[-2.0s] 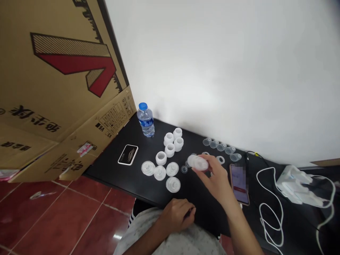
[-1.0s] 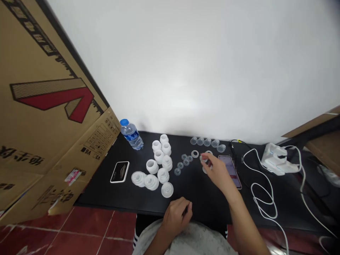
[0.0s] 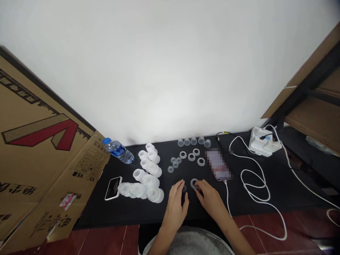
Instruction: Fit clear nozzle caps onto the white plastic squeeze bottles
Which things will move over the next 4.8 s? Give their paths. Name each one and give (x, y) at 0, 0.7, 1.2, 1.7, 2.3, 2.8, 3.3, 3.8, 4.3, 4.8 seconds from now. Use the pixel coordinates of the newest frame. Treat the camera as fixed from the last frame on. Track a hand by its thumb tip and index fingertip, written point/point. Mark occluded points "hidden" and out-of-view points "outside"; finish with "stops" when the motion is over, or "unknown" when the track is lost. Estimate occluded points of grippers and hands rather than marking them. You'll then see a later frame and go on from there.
translucent screw collar ring: (194, 184) (182, 190) (183, 191) (182, 192) (183, 192) (184, 193) (183, 193) (185, 193) (184, 198) (183, 192)
clear nozzle tip: (184, 188) (178, 193) (181, 192) (183, 191) (184, 191) (185, 192) (184, 192) (186, 192) (185, 197) (185, 192)
left hand: (184, 193)/(183, 179) (180, 195)/(182, 188) (181, 198)/(182, 181) (183, 196)/(184, 185) (183, 197)/(184, 185) (184, 198)/(186, 186) (187, 196)/(187, 192) (188, 197)/(188, 194) (187, 200)/(186, 202) (185, 197)/(183, 190)
right hand: (197, 187)/(194, 188) (185, 195)/(184, 195) (184, 196)/(185, 198) (184, 192)/(186, 189) (185, 192)/(185, 191) (187, 190)/(187, 193) (187, 187)/(187, 191) (189, 185)/(191, 190) (186, 186)/(189, 193) (186, 185)/(189, 193)

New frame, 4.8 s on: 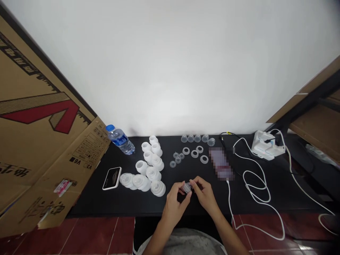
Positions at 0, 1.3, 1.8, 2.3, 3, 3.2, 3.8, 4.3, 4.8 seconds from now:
white plastic squeeze bottle: (157, 150) (157, 150) (190, 163) (194, 185) (189, 192) (189, 194) (192, 191) stops
translucent screw collar ring: (187, 188) (186, 197) (183, 191) (181, 186) (179, 185) stops
clear nozzle tip: (188, 187) (188, 195) (184, 187) (181, 185) (175, 184) stops
left hand: (188, 193)/(186, 185) (189, 200)/(190, 200) (189, 196)/(185, 188) (179, 187)/(181, 181) (181, 185)/(177, 183) (182, 186)/(176, 188) (180, 188)/(177, 180) (180, 189)/(174, 176) (176, 187)/(166, 171)
right hand: (190, 181)/(192, 188) (164, 153)/(156, 146) (191, 163)/(197, 164) (189, 184)/(192, 173) (190, 195)/(187, 182) (193, 196)/(187, 188) (200, 185)/(193, 188) (196, 189)/(193, 181) (193, 185)/(190, 195)

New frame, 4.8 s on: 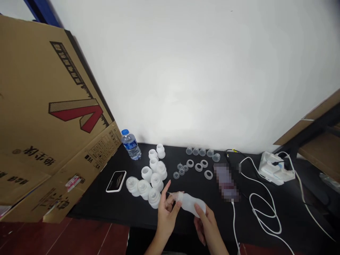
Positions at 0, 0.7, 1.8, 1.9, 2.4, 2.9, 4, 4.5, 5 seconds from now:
white plastic squeeze bottle: (193, 205) (179, 198) (181, 200) (181, 201) (184, 203) (183, 203) (184, 203) (191, 184) (170, 188)
translucent screw collar ring: (180, 198) (181, 183) (186, 186) (186, 187) (189, 189) (190, 189) (188, 191) (195, 180) (169, 186)
clear nozzle tip: (175, 196) (181, 178) (188, 181) (189, 181) (192, 184) (192, 184) (190, 187) (196, 179) (169, 185)
clear dome cap: (195, 152) (196, 152) (189, 179) (189, 181) (190, 183) (191, 184) (191, 187) (197, 178) (170, 184)
left hand: (179, 199)/(169, 181) (181, 200)/(182, 190) (181, 200)/(183, 191) (183, 202)/(184, 193) (184, 204)/(185, 195) (181, 204)/(181, 195) (186, 210)/(186, 197) (188, 216)/(187, 210) (194, 226)/(192, 232)
right hand: (196, 199)/(191, 211) (199, 157)/(194, 149) (180, 194)/(188, 171) (181, 195)/(190, 174) (182, 197)/(190, 175) (183, 196)/(190, 176) (189, 193)/(190, 181) (195, 184)/(198, 173) (168, 195)/(169, 182)

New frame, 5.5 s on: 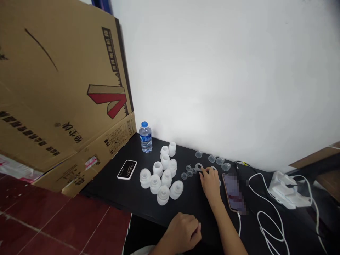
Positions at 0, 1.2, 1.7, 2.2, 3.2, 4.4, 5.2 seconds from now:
translucent screw collar ring: (199, 167) (187, 193) (190, 195) (193, 202) (197, 210) (198, 210) (199, 217)
clear nozzle tip: (194, 171) (194, 171) (200, 197) (200, 203) (196, 210) (197, 210) (199, 216)
left hand: (196, 225)/(194, 235) (192, 212)/(198, 202) (190, 208)/(197, 194) (192, 209)/(194, 199) (198, 216)/(197, 203) (193, 211)/(196, 212) (193, 214)/(197, 213)
right hand: (202, 172)/(200, 167) (197, 168)/(193, 166) (203, 197)/(200, 193) (202, 205)/(200, 201) (199, 220)/(197, 199) (198, 214)/(199, 204) (208, 199)/(202, 193)

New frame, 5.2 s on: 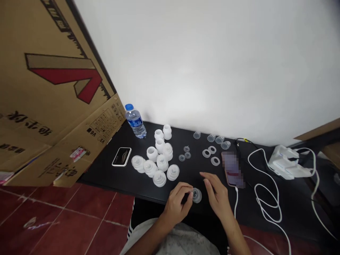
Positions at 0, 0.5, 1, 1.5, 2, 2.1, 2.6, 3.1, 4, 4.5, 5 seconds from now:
white plastic squeeze bottle: (167, 132) (167, 133) (209, 176) (204, 206) (197, 200) (196, 199) (197, 204) (202, 215) (201, 205) (198, 216) (199, 206)
translucent screw collar ring: (196, 196) (192, 199) (194, 195) (191, 190) (189, 191) (189, 191) (189, 195) (193, 199) (192, 193) stops
clear nozzle tip: (196, 194) (193, 198) (194, 194) (190, 188) (186, 188) (186, 188) (184, 193) (191, 195) (190, 190) stops
left hand: (190, 194)/(194, 193) (189, 197)/(194, 195) (189, 192)/(192, 190) (185, 185)/(189, 183) (190, 192)/(187, 186) (190, 192)/(186, 187) (193, 195)/(184, 193) (196, 200)/(194, 186) (196, 198)/(194, 192) (191, 200)/(198, 193) (196, 201)/(192, 195)
right hand: (205, 180)/(199, 174) (170, 135)/(167, 130) (217, 174)/(223, 165) (205, 200)/(200, 192) (189, 203)/(193, 194) (189, 203)/(193, 192) (196, 203)/(193, 195) (192, 213)/(195, 205) (198, 204)/(201, 196) (196, 207)/(189, 206) (196, 203)/(199, 197)

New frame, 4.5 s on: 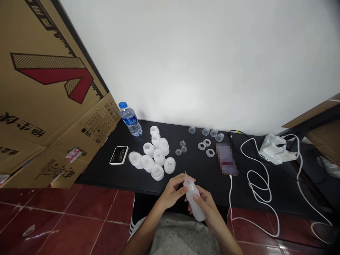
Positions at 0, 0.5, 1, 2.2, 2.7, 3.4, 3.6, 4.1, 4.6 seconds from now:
white plastic squeeze bottle: (195, 202) (196, 193) (200, 201) (197, 202) (194, 205) (193, 201) (194, 201) (192, 200) (196, 203)
left hand: (188, 187)/(195, 182) (193, 189)/(189, 184) (192, 192)/(195, 182) (189, 190)/(196, 181) (185, 185)/(192, 176) (186, 180)/(187, 169) (185, 179)/(188, 168) (189, 184)/(189, 173) (189, 183)/(192, 173)
right hand: (193, 193)/(187, 195) (193, 192)/(196, 186) (194, 198)/(190, 195) (194, 192)/(187, 195) (194, 187)/(183, 196) (194, 188)/(185, 190) (194, 187)/(185, 193) (191, 191)/(186, 192) (197, 187)/(187, 196)

